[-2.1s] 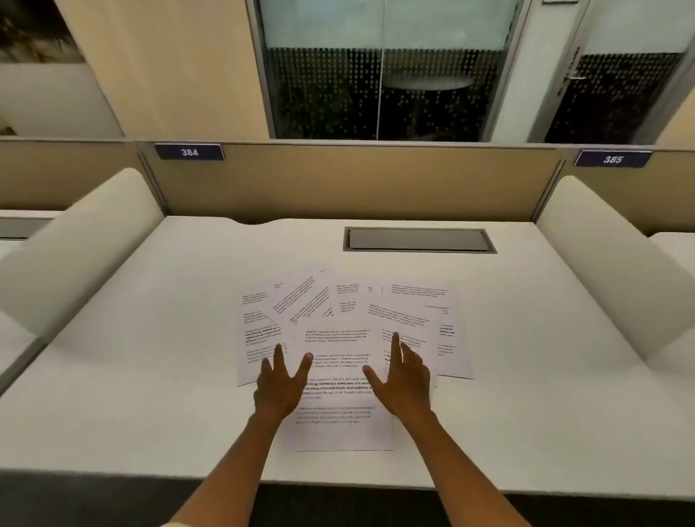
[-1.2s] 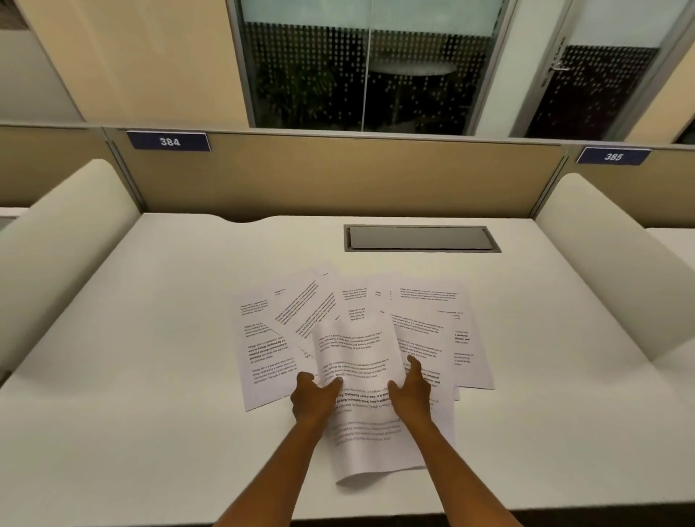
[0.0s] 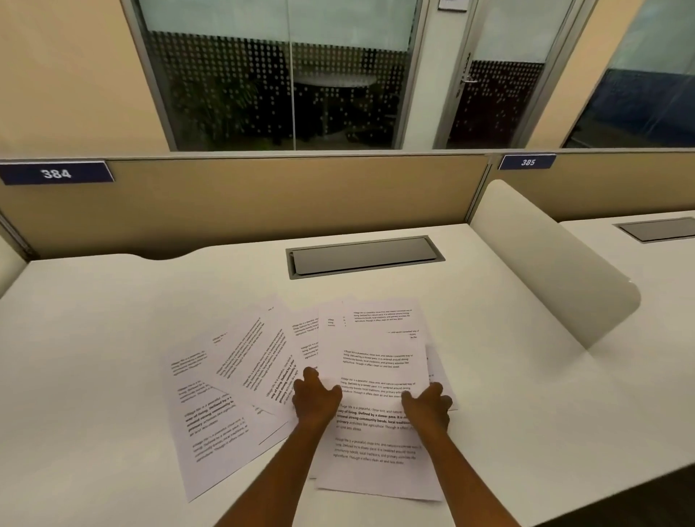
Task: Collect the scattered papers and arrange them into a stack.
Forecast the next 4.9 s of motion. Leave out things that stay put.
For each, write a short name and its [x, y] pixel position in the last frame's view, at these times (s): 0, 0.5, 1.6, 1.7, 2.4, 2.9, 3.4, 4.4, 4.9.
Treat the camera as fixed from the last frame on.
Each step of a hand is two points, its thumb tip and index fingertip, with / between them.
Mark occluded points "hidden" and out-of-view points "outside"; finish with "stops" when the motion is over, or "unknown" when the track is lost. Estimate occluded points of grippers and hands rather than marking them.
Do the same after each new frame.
stack of printed white papers: [377, 404] [385, 388] [395, 360] [394, 360] [358, 369] [343, 366] [343, 364] [303, 376] [270, 395]
left hand: [340, 386]/[317, 374] [353, 372]/[347, 366] [377, 337]/[355, 338] [376, 338]/[354, 339] [334, 361]/[302, 358] [319, 348]/[299, 354] [313, 342]/[290, 356] [272, 388]/[259, 383] [227, 410]/[206, 416]
right hand: [404, 393]/[430, 390] [414, 376]/[416, 374] [413, 341]/[425, 342] [411, 341]/[421, 342] [378, 356]/[396, 344] [361, 350]/[378, 333] [361, 341]/[381, 333] [342, 357]/[351, 336] [309, 360]/[326, 335]

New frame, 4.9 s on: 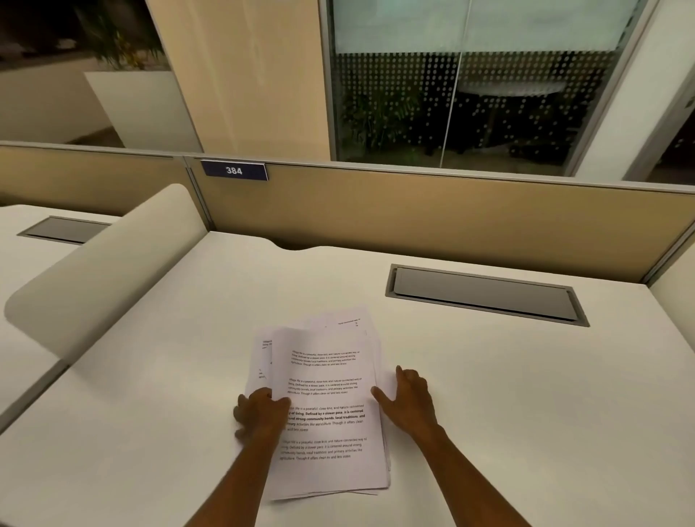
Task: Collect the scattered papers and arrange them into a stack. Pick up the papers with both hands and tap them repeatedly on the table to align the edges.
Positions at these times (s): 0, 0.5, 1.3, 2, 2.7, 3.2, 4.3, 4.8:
stack of printed white papers: [327, 404] [321, 398] [317, 394] [309, 387] [336, 346] [386, 288] [394, 310] [395, 315]
left hand: [287, 401]/[272, 398] [289, 370]/[278, 381] [292, 359]/[269, 366] [281, 367]/[269, 364] [306, 335]/[302, 320] [350, 295]/[340, 280] [358, 309]/[353, 291] [367, 306]/[356, 287]
right hand: [372, 386]/[400, 366] [348, 380]/[370, 376] [348, 364]/[381, 359] [344, 368]/[371, 362] [369, 349]/[379, 340] [422, 303]/[432, 296] [430, 321]/[437, 309] [431, 322]/[445, 308]

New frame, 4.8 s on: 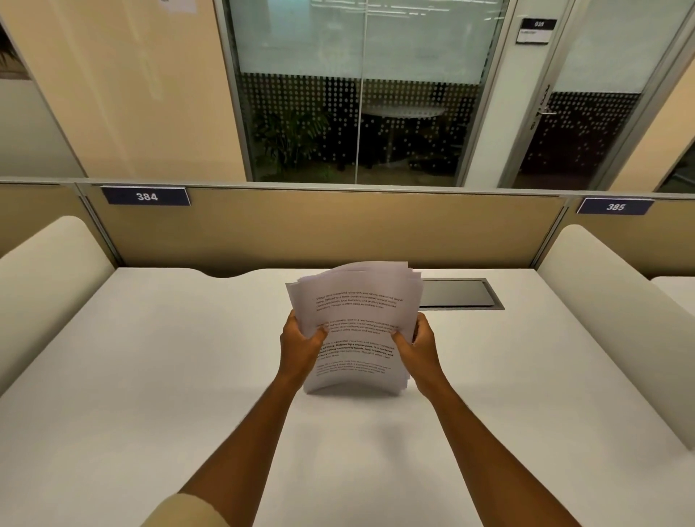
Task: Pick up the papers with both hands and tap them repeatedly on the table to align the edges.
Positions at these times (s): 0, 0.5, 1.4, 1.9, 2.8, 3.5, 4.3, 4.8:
left hand: [328, 324]/[313, 307] [331, 315]/[311, 302] [320, 290]/[315, 298] [308, 271]/[305, 288] [330, 331]/[318, 321] [328, 351]/[317, 337] [327, 364]/[322, 350] [316, 327]/[317, 320]
right hand: [390, 329]/[400, 314] [387, 328]/[397, 309] [400, 288]/[402, 295] [405, 278]/[404, 287] [379, 321]/[396, 310] [379, 351]/[394, 334] [386, 370]/[399, 354] [400, 329]/[412, 318]

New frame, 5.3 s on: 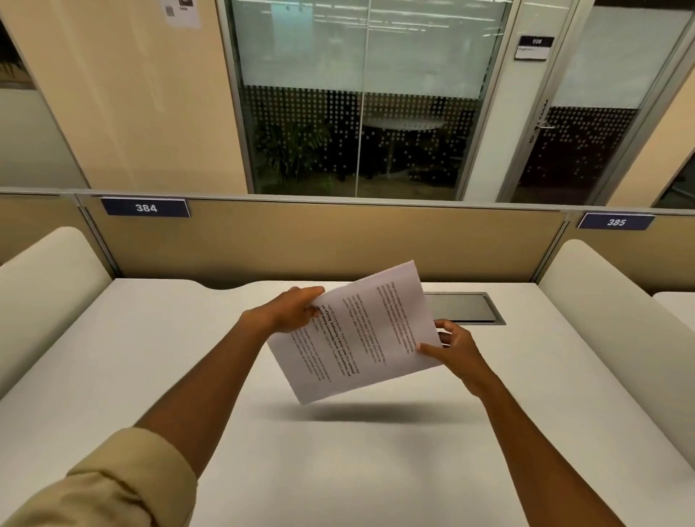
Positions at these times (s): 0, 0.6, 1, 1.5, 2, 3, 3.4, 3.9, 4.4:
stack of printed white papers: [356, 334] [368, 351] [357, 363] [354, 375] [352, 359] [356, 328] [367, 321] [371, 329] [365, 337]
left hand: [316, 308]/[319, 312] [311, 326]/[296, 315] [297, 357]/[300, 354] [291, 382]/[291, 371] [290, 372]/[288, 354] [300, 294]/[300, 295] [332, 279]/[330, 282] [321, 305]/[309, 298] [316, 330]/[323, 328]
right hand: [415, 344]/[426, 325] [421, 340]/[421, 331] [412, 357]/[413, 346] [408, 383]/[412, 367] [408, 372]/[412, 358] [418, 359]/[427, 353] [396, 307]/[396, 305] [409, 319]/[406, 315] [401, 331]/[401, 324]

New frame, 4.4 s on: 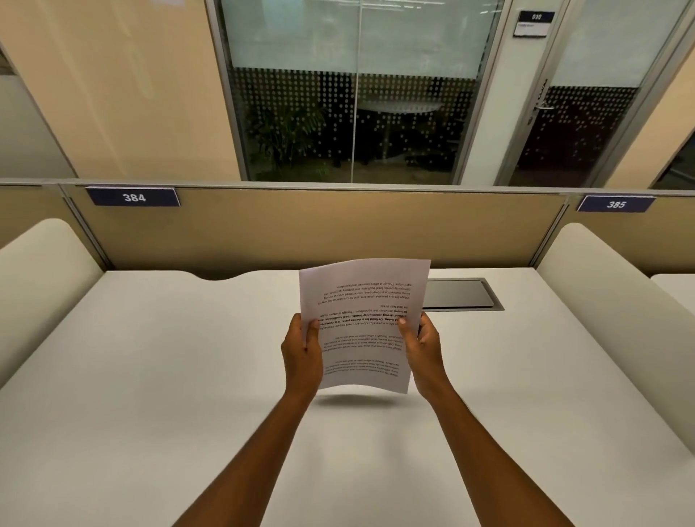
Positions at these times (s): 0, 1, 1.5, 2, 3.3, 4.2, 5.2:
stack of printed white papers: [363, 326] [351, 339] [356, 310] [357, 330] [346, 353] [346, 358] [358, 359]
left hand: [313, 320]/[319, 318] [303, 368]/[309, 360] [294, 304]/[292, 311] [313, 302]/[310, 299] [285, 367]/[286, 354] [279, 381]/[281, 369] [307, 302]/[305, 307]
right hand: [400, 319]/[399, 313] [390, 351]/[393, 343] [414, 311]/[421, 301] [403, 320]/[407, 312] [398, 367]/[404, 349] [398, 378]/[403, 360] [401, 359]/[395, 355]

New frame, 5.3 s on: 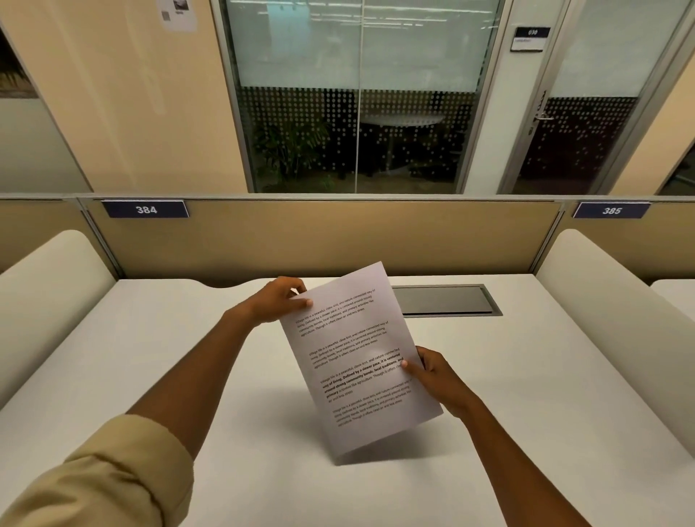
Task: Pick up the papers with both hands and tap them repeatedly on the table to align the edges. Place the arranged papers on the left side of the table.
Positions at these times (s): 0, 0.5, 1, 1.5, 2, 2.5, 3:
stack of printed white papers: [359, 359] [375, 353] [360, 371] [293, 382] [192, 368] [130, 357] [115, 327]
left hand: [312, 302]/[302, 305] [321, 371]/[328, 370] [316, 394]/[313, 385] [246, 404]/[242, 395] [144, 380]/[143, 372] [81, 367]/[85, 360] [62, 339]/[72, 338]
right hand: [401, 358]/[395, 356] [412, 366]/[406, 362] [403, 381]/[393, 376] [336, 392]/[338, 382] [234, 379]/[237, 368] [167, 365]/[171, 356] [141, 336]/[156, 329]

